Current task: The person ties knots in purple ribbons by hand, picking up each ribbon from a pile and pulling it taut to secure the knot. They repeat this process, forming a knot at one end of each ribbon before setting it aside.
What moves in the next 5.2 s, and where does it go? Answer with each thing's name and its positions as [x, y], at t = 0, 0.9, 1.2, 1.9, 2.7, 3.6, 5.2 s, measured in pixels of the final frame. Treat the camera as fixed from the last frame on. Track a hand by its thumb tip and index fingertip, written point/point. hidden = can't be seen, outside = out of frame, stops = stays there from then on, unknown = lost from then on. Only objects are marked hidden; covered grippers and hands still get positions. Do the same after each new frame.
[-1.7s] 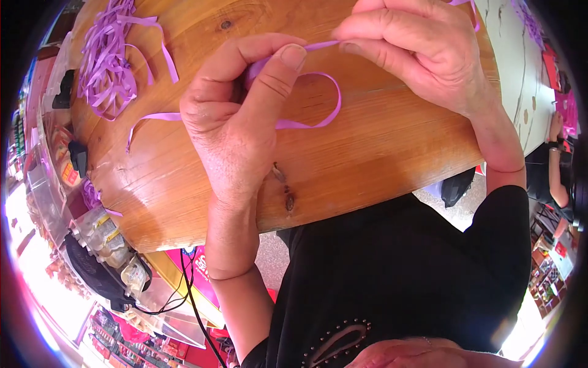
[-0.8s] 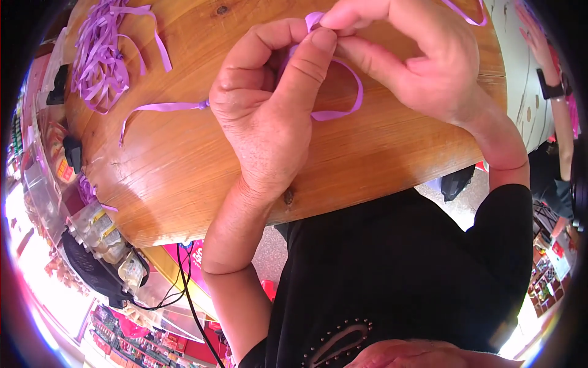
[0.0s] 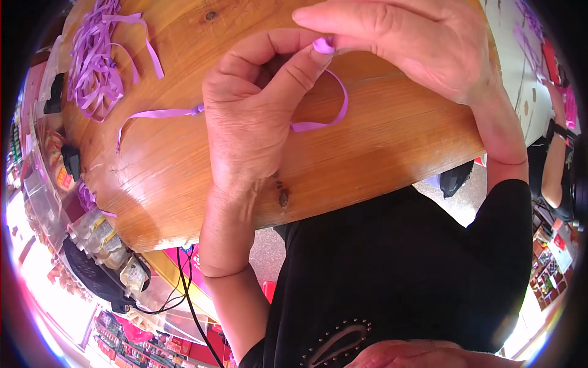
purple ribbon with clasp ends: [343, 112] [351, 125] [346, 124] [346, 126] [341, 111] [338, 105] [264, 35]
left hand: [320, 47]/[318, 41] [289, 50]/[299, 44] [319, 52]/[320, 42] [286, 46]/[298, 29] [296, 42]/[299, 27] [296, 52]/[291, 40] [174, 134]/[174, 114]
right hand: [354, 43]/[334, 17] [330, 26]/[320, 32] [335, 22]/[324, 29] [352, 45]/[337, 12] [361, 23]/[349, 10] [356, 34]/[358, 11] [204, 133]/[197, 120]

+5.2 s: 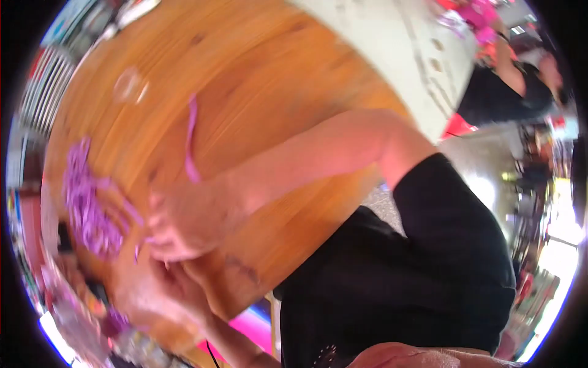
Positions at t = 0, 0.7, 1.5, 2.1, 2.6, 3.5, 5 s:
purple ribbon with clasp ends: [191, 167] [191, 202] [260, 158] [304, 119] [253, 123] [198, 193] [216, 171]
left hand: [165, 251]/[161, 238] [154, 253]/[152, 248] [132, 293]/[130, 289] [143, 271]/[140, 265] [80, 310]/[74, 296] [83, 356]/[93, 357] [203, 214]/[205, 199]
right hand: [180, 247]/[174, 240] [234, 185]/[250, 170] [338, 72]/[337, 59] [221, 212]/[198, 204] [313, 103]/[303, 96] [331, 86]/[321, 84] [258, 149]/[232, 163]

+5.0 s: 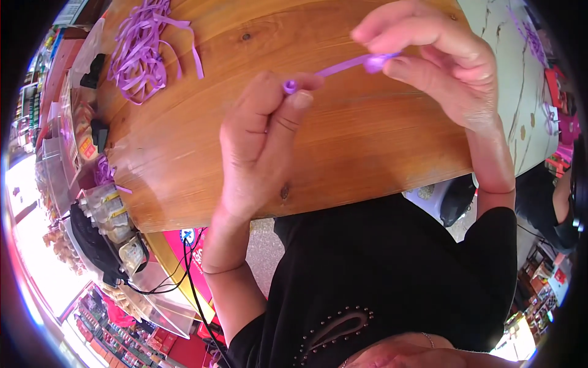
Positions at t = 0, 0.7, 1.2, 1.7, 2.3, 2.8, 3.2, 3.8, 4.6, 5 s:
purple ribbon with clasp ends: [342, 66] [313, 76] [302, 80] [311, 85] [312, 72] [314, 70] [310, 71] [303, 75] [287, 76] [281, 76]
left hand: [296, 98]/[306, 85] [312, 94]/[309, 91] [326, 117]/[332, 107] [309, 98]/[307, 85] [310, 95]/[307, 82] [304, 99]/[303, 84] [307, 101]/[305, 86] [309, 104]/[310, 91] [319, 110]/[318, 102] [326, 119]/[321, 111]
right hand: [391, 75]/[365, 69] [341, 91]/[327, 74] [338, 110]/[322, 98] [334, 96]/[319, 72] [322, 75]/[319, 66] [339, 86]/[325, 72] [345, 86]/[334, 69] [338, 91]/[331, 81] [334, 104]/[326, 84] [341, 117]/[334, 96]

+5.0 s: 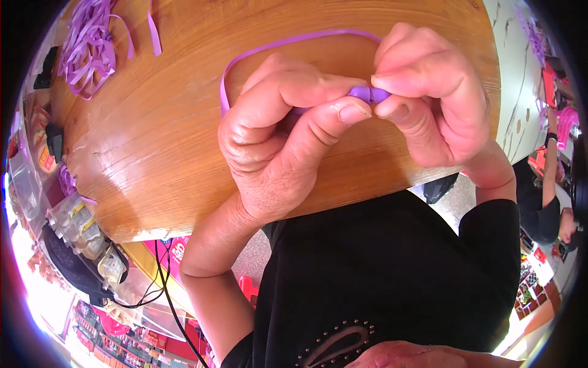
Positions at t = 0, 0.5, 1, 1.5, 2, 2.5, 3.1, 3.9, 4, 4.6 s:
purple ribbon with clasp ends: [288, 40] [281, 42] [280, 42] [286, 37] [281, 39] [277, 43] [278, 37] [280, 37] [279, 37] [274, 38]
left hand: [356, 114]/[349, 100] [353, 109]/[348, 100] [328, 88]/[330, 81] [323, 90]/[326, 74] [326, 87]/[330, 80] [325, 94]/[331, 83] [327, 91]/[334, 83] [343, 104]/[345, 102] [345, 108]/[346, 104] [350, 122]/[346, 104]
right hand: [379, 113]/[378, 83] [381, 96]/[376, 77] [371, 84]/[361, 62] [377, 79]/[361, 55] [374, 71]/[354, 53] [379, 91]/[364, 71] [380, 81]/[373, 58] [373, 107]/[368, 74] [375, 111]/[370, 76] [379, 124]/[372, 106]

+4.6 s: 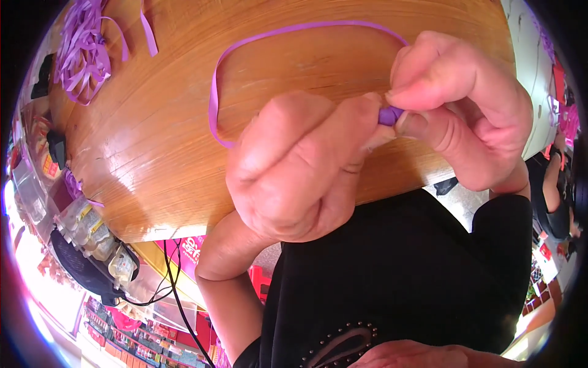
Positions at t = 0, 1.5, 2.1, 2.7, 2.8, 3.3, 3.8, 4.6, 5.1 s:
purple ribbon with clasp ends: [279, 30] [249, 28] [403, 6] [423, 144] [422, 220] [411, 230] [364, 150] [363, 143] [359, 143]
left hand: [367, 124]/[363, 105] [393, 78]/[382, 13] [384, 13]/outside unknown
right hand: [399, 128]/[395, 110] [395, 80]/outside [420, 99]/[397, 43] unknown

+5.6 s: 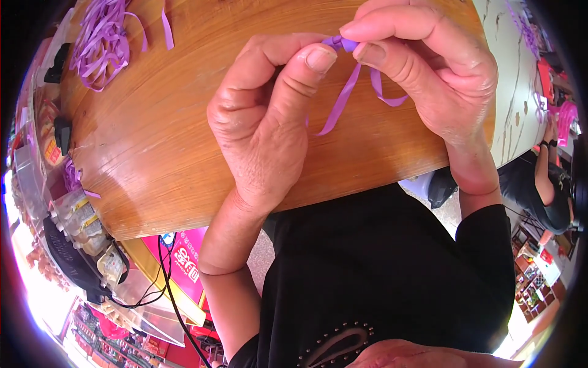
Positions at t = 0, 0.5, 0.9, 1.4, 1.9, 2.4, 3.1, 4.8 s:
purple ribbon with clasp ends: [342, 101] [341, 95] [343, 88] [341, 89] [339, 100] [360, 77] [363, 67] [360, 82]
left hand: [315, 53]/[319, 40] [313, 65]/[322, 47] [317, 69]/[327, 57] [318, 73]/[327, 64] [324, 78]/[335, 73] [350, 87]/[356, 80] [336, 77]/[343, 71] [334, 87]/[341, 74]
right hand: [371, 58]/[354, 37] [373, 53]/[357, 25] [367, 60]/[355, 39] [363, 67]/[352, 43] [366, 78]/[354, 48] [381, 82]/[373, 66] [378, 71]/[367, 45] [384, 93]/[370, 79]

